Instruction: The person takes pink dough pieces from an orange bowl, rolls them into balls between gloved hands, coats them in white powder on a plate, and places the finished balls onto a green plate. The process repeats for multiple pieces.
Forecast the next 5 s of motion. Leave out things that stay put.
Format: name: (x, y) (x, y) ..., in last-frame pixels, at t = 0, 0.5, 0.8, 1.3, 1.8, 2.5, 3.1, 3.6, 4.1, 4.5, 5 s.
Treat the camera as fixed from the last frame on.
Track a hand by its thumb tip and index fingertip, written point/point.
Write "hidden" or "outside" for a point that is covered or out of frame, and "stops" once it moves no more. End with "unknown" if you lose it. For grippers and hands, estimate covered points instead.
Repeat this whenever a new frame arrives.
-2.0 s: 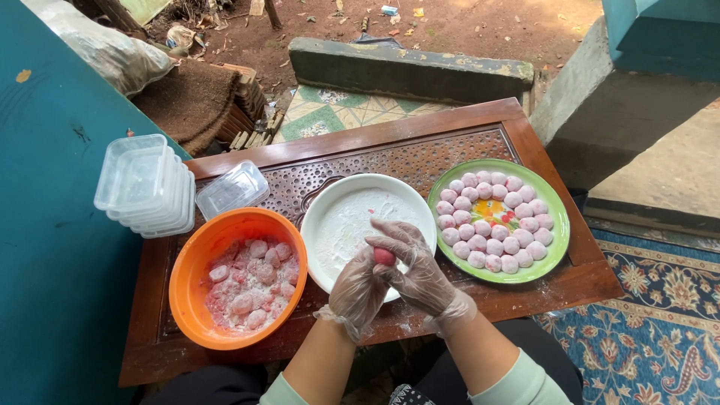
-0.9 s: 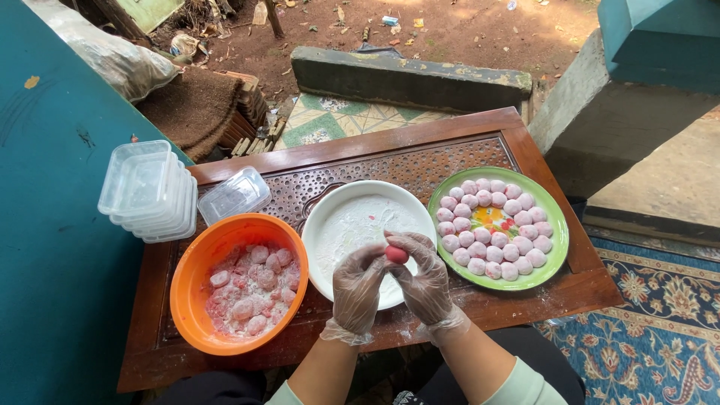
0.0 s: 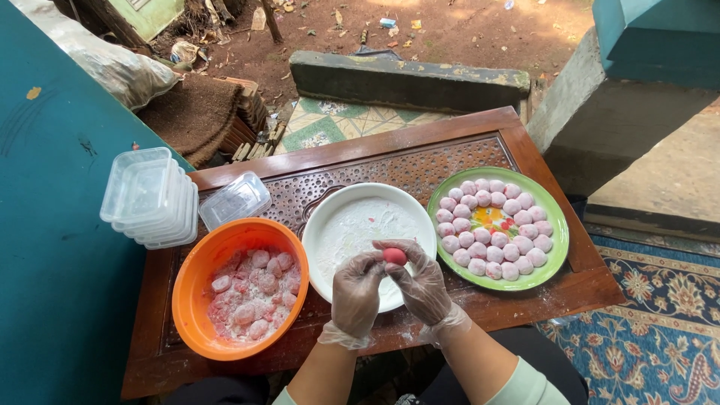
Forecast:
pink dough ball: (394, 256) (381, 258) (392, 267) (392, 265) (333, 294) hidden hidden hidden hidden hidden hidden
left hand: (388, 263)/(391, 256) (376, 254)/(377, 252) (385, 256)/(380, 261) (381, 257)/(379, 263) (319, 250)/(347, 235) (171, 286)/(218, 241) (74, 345)/(104, 264) (74, 373)/(137, 273) (155, 298)/(229, 247) (104, 354)/(189, 257) (161, 367)/(162, 261)
right hand: (386, 266)/(379, 245) (389, 272)/(392, 225) (377, 276)/(386, 256) (378, 270)/(378, 255) (335, 331)/(324, 273) (179, 361)/(178, 271) (140, 311)/(128, 233) outside/(142, 300) (187, 308)/(190, 224) outside/(143, 309) (193, 331)/(190, 247)

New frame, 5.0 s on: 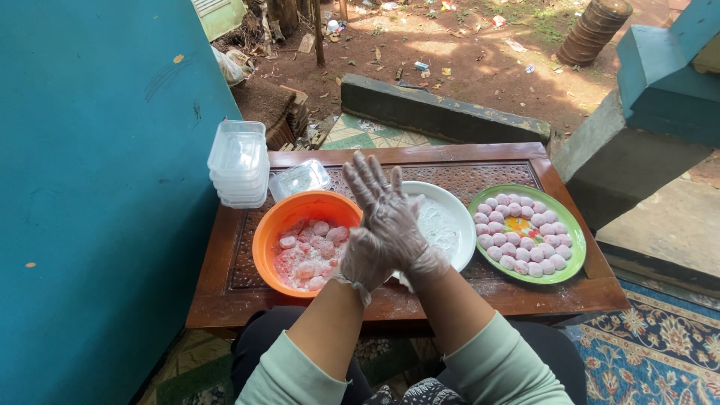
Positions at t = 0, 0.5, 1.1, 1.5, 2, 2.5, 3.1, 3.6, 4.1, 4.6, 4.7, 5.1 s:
pink dough ball: hidden hidden hidden hidden (405, 244) hidden hidden hidden (422, 247) (433, 243) (446, 247) (486, 256)
left hand: (340, 233)/(340, 169) (333, 222)/(355, 175) (359, 218)/(367, 164) (360, 209)/(376, 166) (345, 205)/(365, 184) (372, 199)/(406, 181) (386, 202)/(427, 199) (373, 190)/(405, 187) (424, 233)/(428, 211) (400, 223)/(420, 212) (395, 234)/(407, 223) (332, 234)/(351, 222)
right hand: (348, 223)/(352, 166) (351, 284)/(345, 203) (391, 224)/(387, 158) (365, 278)/(347, 202) (446, 232)/(422, 154) (376, 281)/(362, 201) (402, 237)/(397, 172) (385, 304)/(359, 215) (435, 209)/(433, 164) (431, 245)/(431, 224) (451, 248)/(447, 232) (497, 250)/(483, 255)

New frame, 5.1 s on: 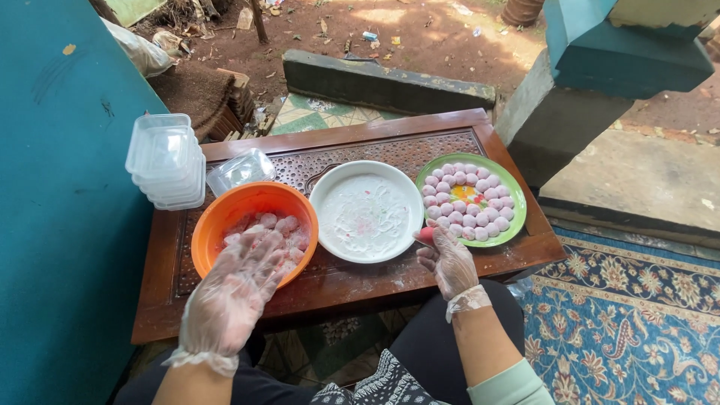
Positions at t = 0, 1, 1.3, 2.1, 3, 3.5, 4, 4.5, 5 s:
pink dough ball: (425, 235) (368, 228) (355, 227) (338, 218) (353, 229) (345, 225) hidden hidden hidden
left hand: (233, 245)/(260, 227) (216, 241)/(240, 229) (237, 245)/(259, 232) (264, 239)/(283, 227) (269, 238)/(285, 229) (272, 240)/(288, 231) (274, 240)/(290, 230) (278, 241)/(295, 230) (282, 240)/(299, 230)
right hand: (435, 228)/(423, 234) (344, 221)/(325, 212) (373, 223)/(363, 215) (334, 215)/(335, 219) (351, 233)/(352, 222) (343, 230)/(339, 221) (354, 211)/(359, 211) (352, 220)/(354, 222) (362, 221)/(364, 208)

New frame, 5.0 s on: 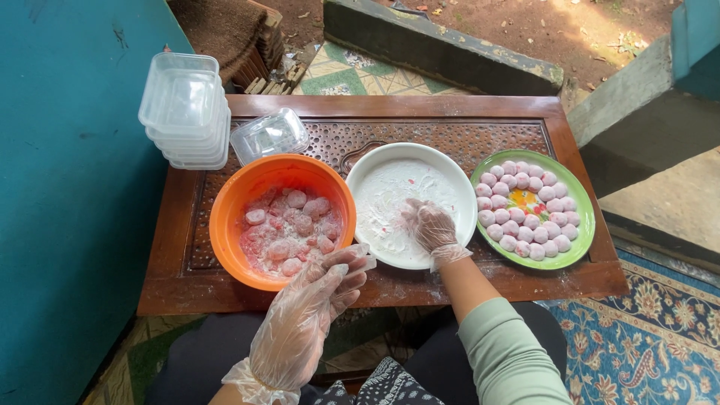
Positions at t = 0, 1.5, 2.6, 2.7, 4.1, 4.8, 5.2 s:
left hand: (336, 268)/(354, 250) (427, 220)/(426, 219) (436, 214)/(436, 210) (426, 215)/(428, 218) (444, 211)/(443, 207) (412, 205)/(426, 204) (426, 207)/(438, 206)
right hand: (404, 214)/(408, 200) (428, 230)/(421, 219) (430, 236)/(433, 211) (432, 239)/(433, 211) (437, 233)/(465, 192) (424, 242)/(424, 201) (433, 229)/(429, 203)

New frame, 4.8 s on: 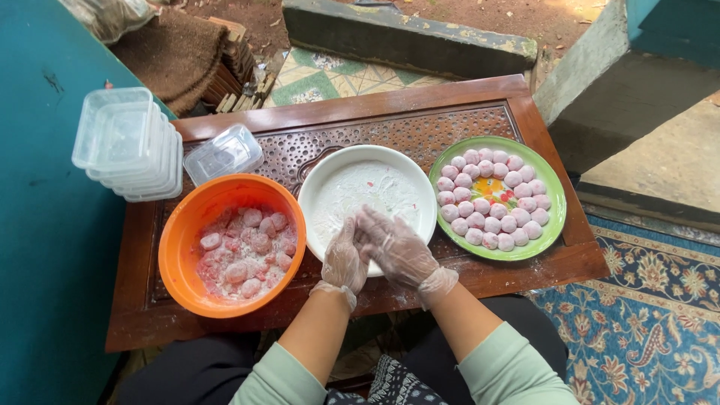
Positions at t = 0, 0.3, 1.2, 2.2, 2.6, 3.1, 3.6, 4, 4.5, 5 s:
left hand: (350, 215)/(366, 212) (362, 216)/(374, 214) (381, 228)/(377, 219) (376, 278)/(366, 251) (375, 273)/(365, 251) stops
right hand: (361, 255)/(360, 210) (376, 237)/(367, 212) (385, 241)/(380, 223) (494, 183)/(493, 169) (498, 185)/(488, 173) (489, 188)/(490, 187) (483, 192)/(479, 186) (498, 191)/(494, 187) (524, 169)/(522, 171) (445, 203)/(453, 209)

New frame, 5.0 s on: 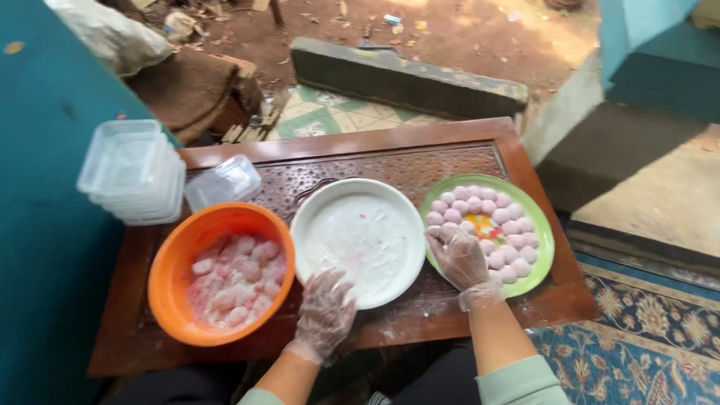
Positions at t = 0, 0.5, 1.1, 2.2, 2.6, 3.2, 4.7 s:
pink dough piece: hidden hidden hidden (225, 260) (233, 256) (228, 247) (214, 242)
left hand: (353, 296)/(350, 278) (222, 301)/(223, 287) (203, 301)/(203, 300) (237, 264)/(237, 256) (231, 259)/(233, 260) (215, 236)/(219, 237) (223, 243)/(223, 235)
right hand: (427, 229)/(435, 235) (329, 292)/(321, 289) (244, 289)/(251, 281) (212, 267)/(220, 260) (221, 257)/(230, 257) (234, 254)/(234, 246) (217, 235)/(210, 226)

